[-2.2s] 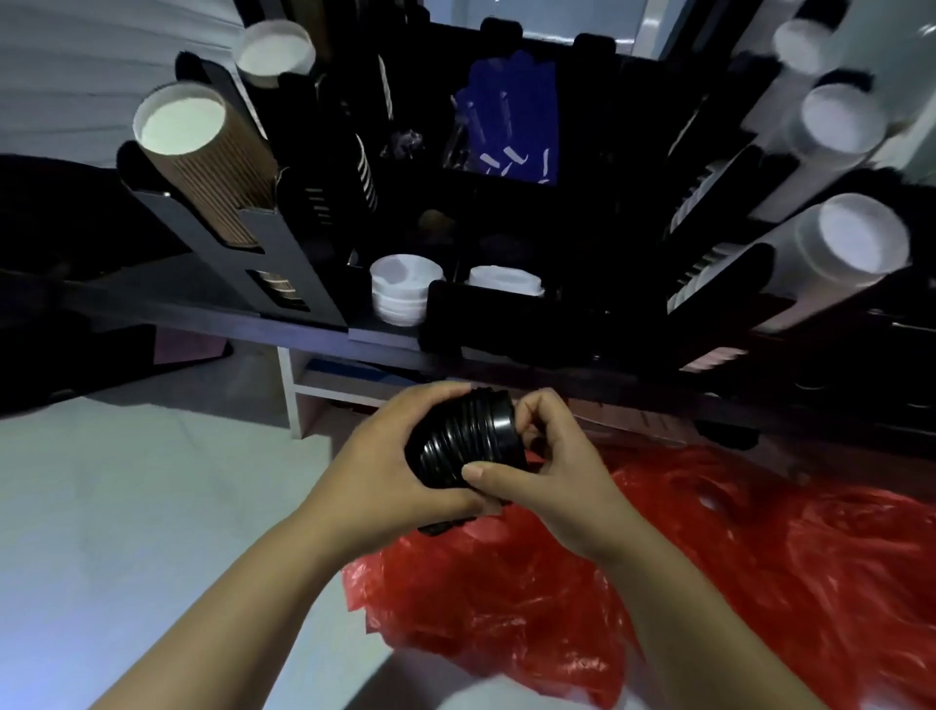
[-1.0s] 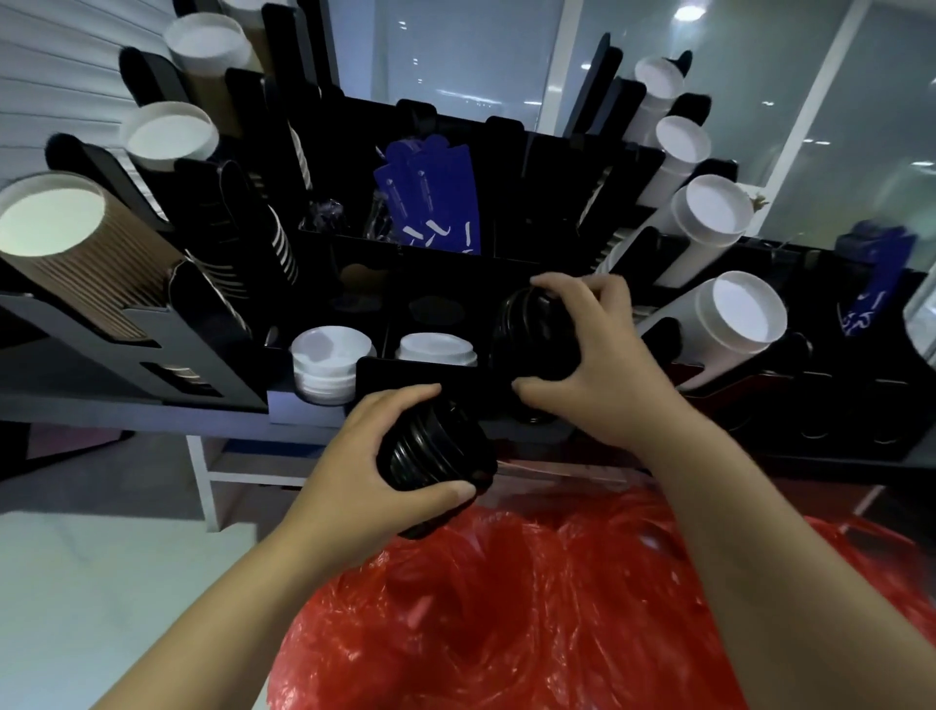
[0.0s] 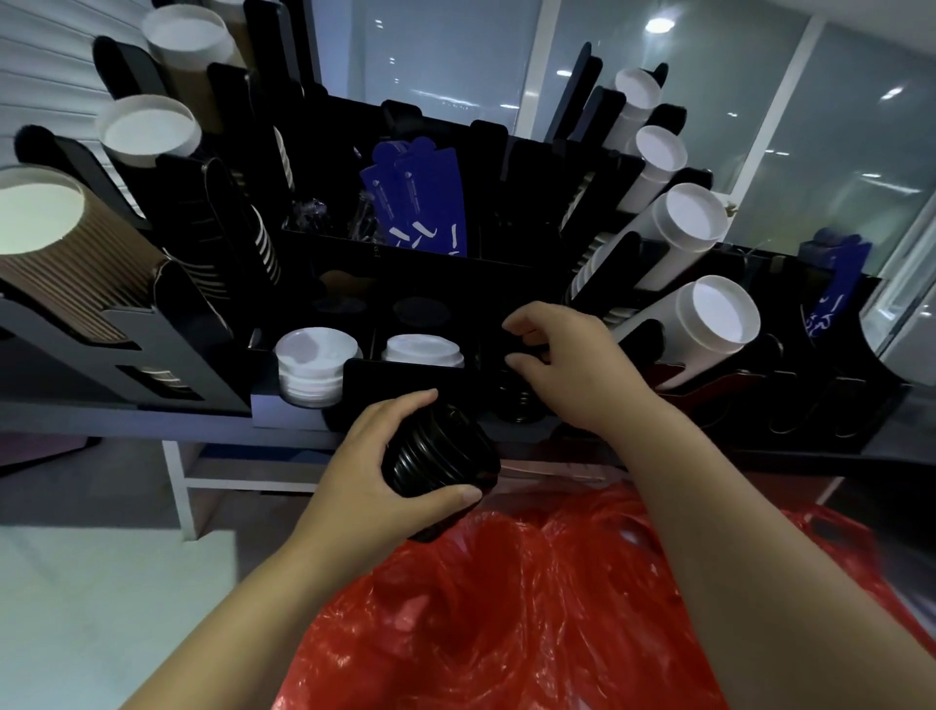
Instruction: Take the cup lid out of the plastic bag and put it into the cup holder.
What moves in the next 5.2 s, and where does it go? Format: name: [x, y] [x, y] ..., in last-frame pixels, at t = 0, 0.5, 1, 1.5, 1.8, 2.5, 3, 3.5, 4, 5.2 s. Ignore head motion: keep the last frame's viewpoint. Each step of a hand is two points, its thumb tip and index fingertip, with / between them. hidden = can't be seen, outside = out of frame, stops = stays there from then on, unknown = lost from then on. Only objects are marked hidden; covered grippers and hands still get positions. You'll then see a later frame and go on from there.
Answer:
stack of black cup lids: [465, 444] [500, 487] [638, 499] [820, 463] [816, 338] [708, 361] [702, 390] stops
stack of black cup lids: [437, 452] [469, 497] [580, 503] [728, 490] [758, 460] [738, 462] [750, 457] [845, 442] [878, 359] hidden
stack of black cup lids: [409, 463] [447, 506] [552, 515] [707, 503] [739, 474] [722, 475] [733, 470] [821, 454] [817, 430] [837, 416]
left hand: [482, 499]/[446, 391] [524, 591]/[472, 406] [655, 598]/[583, 424] [810, 554]/[744, 437] [866, 525]/[756, 408] [823, 523]/[751, 414] [845, 519]/[758, 410] outside/[840, 390] [927, 474]/[835, 377] [930, 459]/[835, 366]
right hand: [508, 355]/[501, 319] [467, 507]/[486, 438] [614, 519]/[607, 456] [802, 469]/[795, 418] [790, 359]/[807, 301] [701, 396]/[685, 331] [720, 382]/[712, 331] [876, 457]/[844, 416] [903, 376]/[883, 347] [920, 420]/[842, 377]

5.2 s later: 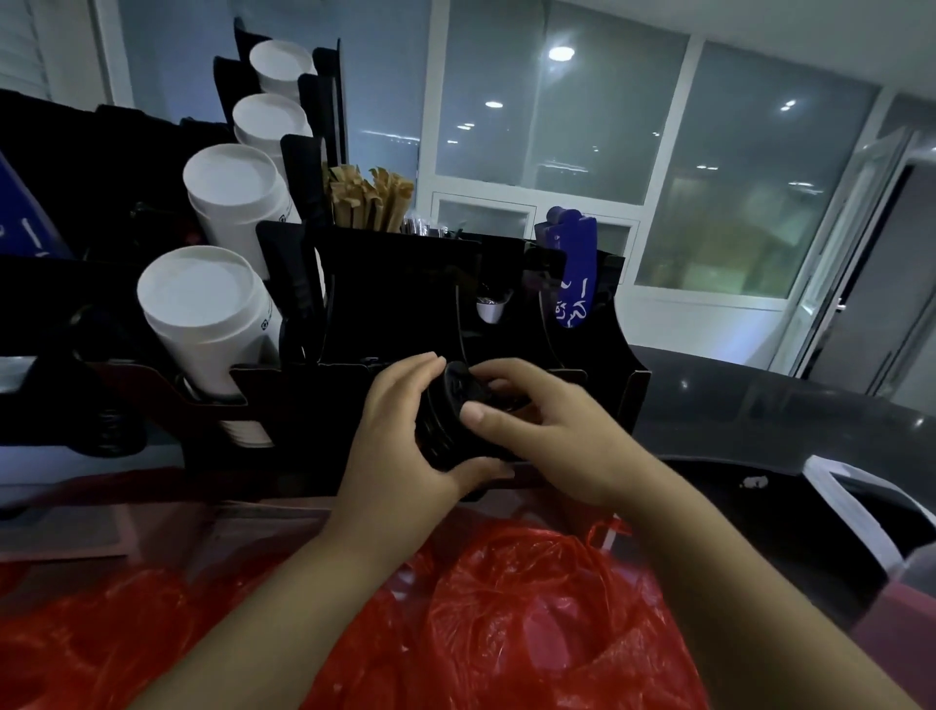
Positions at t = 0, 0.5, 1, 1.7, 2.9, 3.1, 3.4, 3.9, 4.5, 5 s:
stack of black cup lids: [455, 414] [535, 395] [605, 328] [595, 398] [590, 424] stops
left hand: [521, 460]/[448, 353] [520, 473]/[508, 359] [544, 405]/[544, 357] [548, 391]/[557, 364] [547, 401]/[556, 364] [548, 400]/[558, 364] [542, 407]/[558, 364] [475, 389]/[480, 359] [461, 383]/[467, 366] [461, 383]/[467, 366]
right hand: [469, 411]/[465, 366] [503, 418]/[531, 358] [582, 349]/[612, 307] [587, 404]/[569, 383] [576, 408]/[574, 385] [593, 405]/[579, 384] [575, 406]/[573, 396] [542, 359]/[545, 343] [494, 413]/[496, 381] [499, 416]/[484, 375]

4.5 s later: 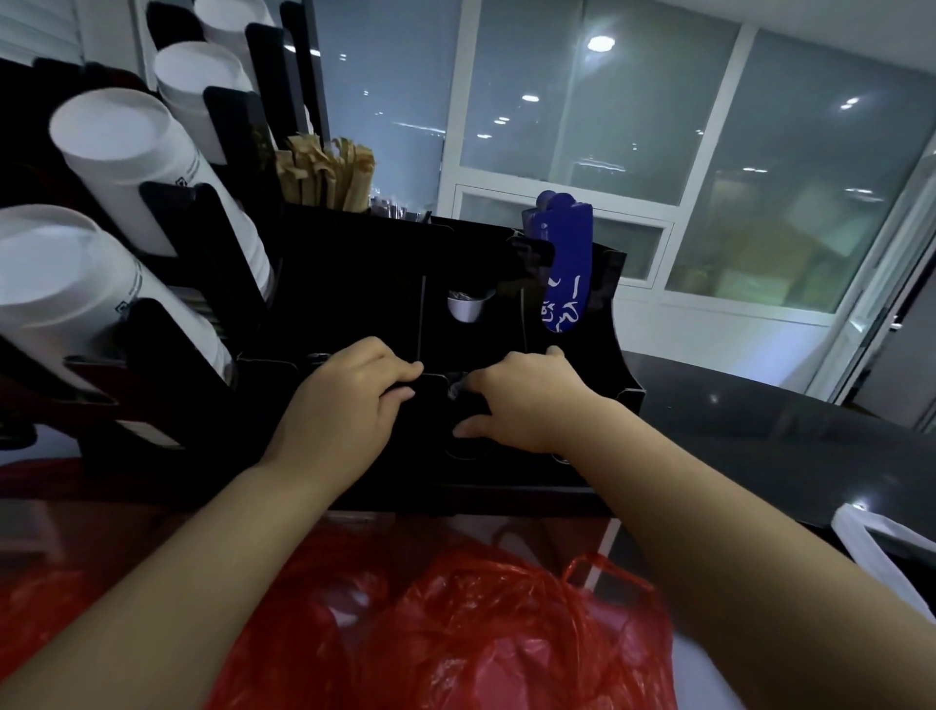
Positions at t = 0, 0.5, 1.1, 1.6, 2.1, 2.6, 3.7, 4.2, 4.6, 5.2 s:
left hand: [410, 391]/[419, 371] [410, 390]/[419, 371] [410, 390]/[419, 368] [389, 404]/[403, 373] [281, 434]/[287, 372] [249, 430]/[282, 372] [121, 502]/[133, 467] outside outside outside
right hand: [452, 427]/[464, 389] [457, 431]/[449, 381] [470, 432]/[458, 407] [472, 366]/[481, 366] [358, 357]/[370, 343] [330, 399]/[324, 375] [229, 414]/[258, 412] outside outside outside/[17, 382]

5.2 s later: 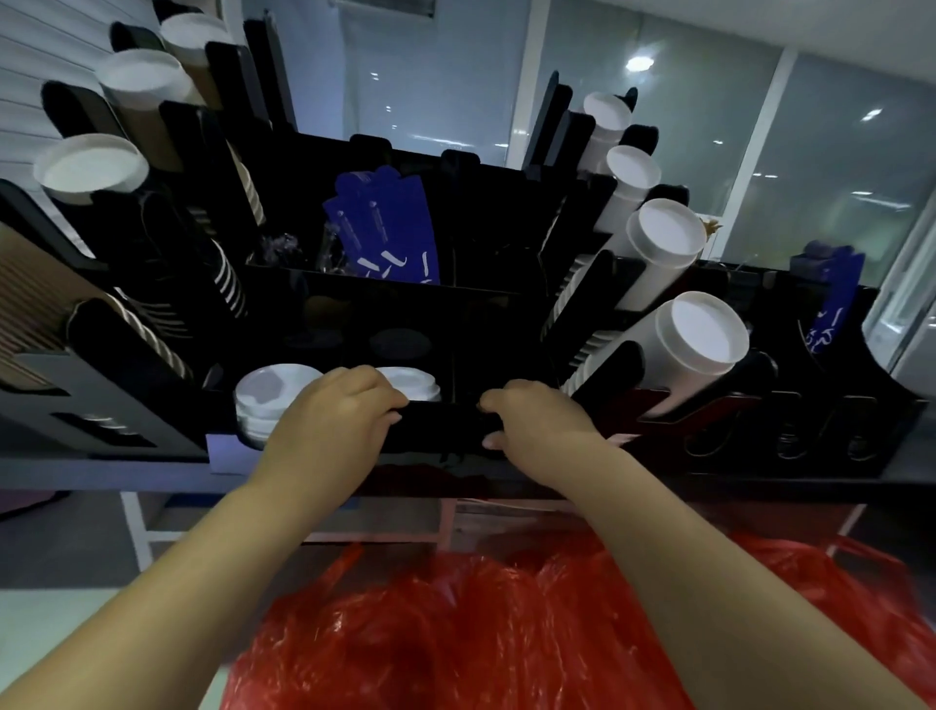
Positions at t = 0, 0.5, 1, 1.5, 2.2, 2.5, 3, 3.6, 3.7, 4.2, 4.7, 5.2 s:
left hand: [388, 416]/[396, 408] [364, 426]/[377, 404] [328, 406]/[336, 402] [328, 402]/[334, 405] [271, 422]/[275, 412] [198, 476]/[227, 419] [170, 496]/[221, 423] [213, 469]/[238, 425] [232, 449]/[245, 417] [454, 438]/[443, 409] [611, 456]/[580, 425] [638, 604]/[608, 563]
right hand: [489, 431]/[481, 406] [478, 387]/[466, 358] [358, 376]/[390, 379] [402, 380]/[382, 363] [378, 364]/[370, 342] [292, 374]/[295, 355] [280, 408]/[298, 405] [277, 394]/[273, 366] [290, 379]/[293, 352] [557, 351]/[557, 345] [692, 394]/[676, 331] [807, 507]/[764, 463]

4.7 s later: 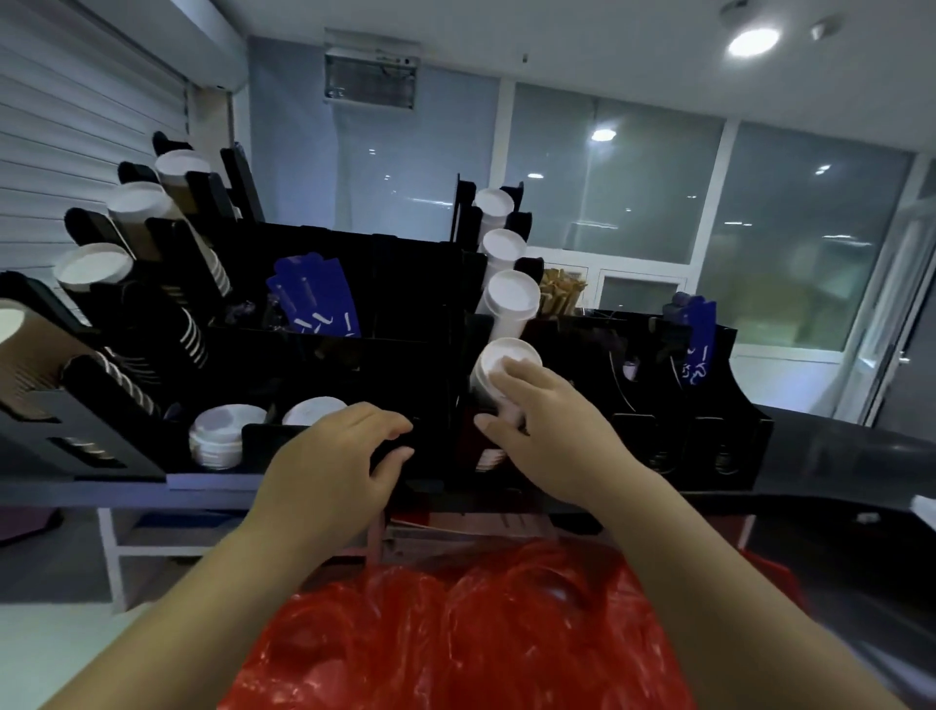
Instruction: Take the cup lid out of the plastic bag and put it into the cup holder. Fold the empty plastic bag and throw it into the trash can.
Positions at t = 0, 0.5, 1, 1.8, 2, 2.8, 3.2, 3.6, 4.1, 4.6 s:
red plastic bag: [344, 644] [344, 644] [344, 644] outside [284, 694] [279, 662] outside outside outside outside
left hand: [412, 449]/[411, 433] [442, 558]/[432, 533] outside [177, 686]/[170, 677] [156, 623]/[124, 576] outside/[131, 699] outside/[169, 700] outside/[172, 696] outside outside/[13, 688]
right hand: [479, 408]/[487, 365] [531, 477]/[526, 453] [442, 678]/[446, 650] outside [367, 669]/[381, 702] [347, 692]/[397, 627] [312, 686]/[325, 701] [454, 581]/[429, 594] [446, 571]/[400, 658] [436, 681]/[447, 658]

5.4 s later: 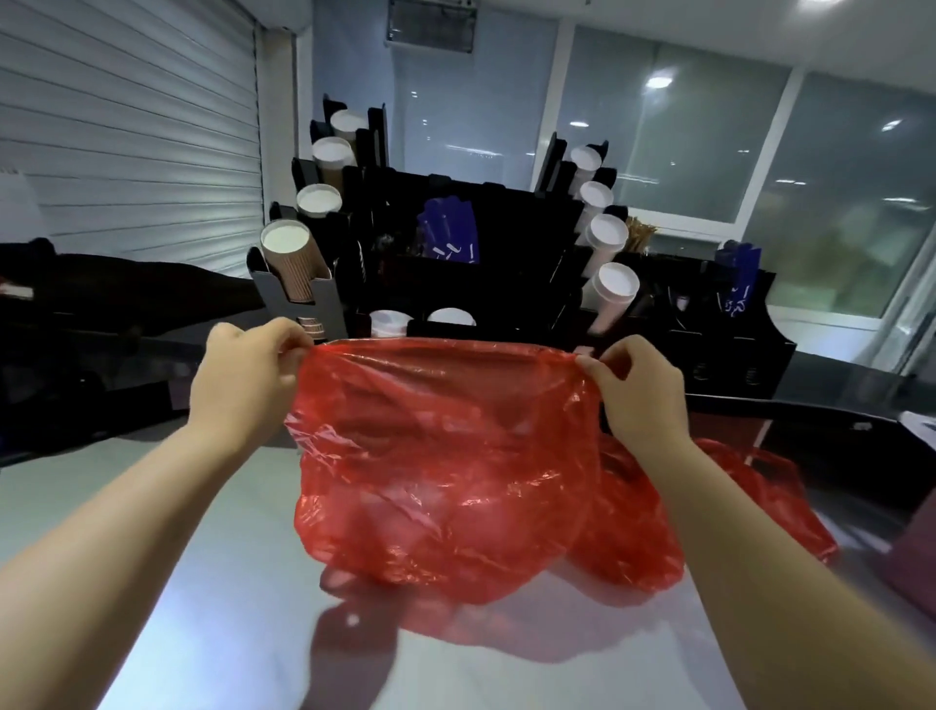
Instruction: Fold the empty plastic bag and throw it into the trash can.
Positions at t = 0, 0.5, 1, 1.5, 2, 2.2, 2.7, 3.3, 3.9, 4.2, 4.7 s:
red plastic bag: [446, 466] [481, 429] [380, 545] [401, 543] [390, 553] [365, 567] [363, 575] [361, 568] [373, 556] [382, 564] [391, 571]
left hand: [298, 347]/[308, 342] [306, 333]/[309, 315] [279, 548]/[274, 544] [332, 648]/[327, 580] [288, 653]/[303, 602] [232, 679]/[256, 615] [225, 670]/[236, 615] [249, 686]/[261, 629] [256, 661]/[267, 609] [239, 686]/[275, 611] outside/[268, 657]
right hand: [583, 352]/[599, 365] [525, 284]/[559, 308] [317, 582]/[312, 564] [459, 609]/[491, 546] [468, 602]/[496, 603] [432, 645]/[468, 624] [448, 657]/[461, 632] [475, 638]/[480, 631] [528, 590]/[526, 570] [570, 613]/[574, 589] [506, 639]/[510, 628]

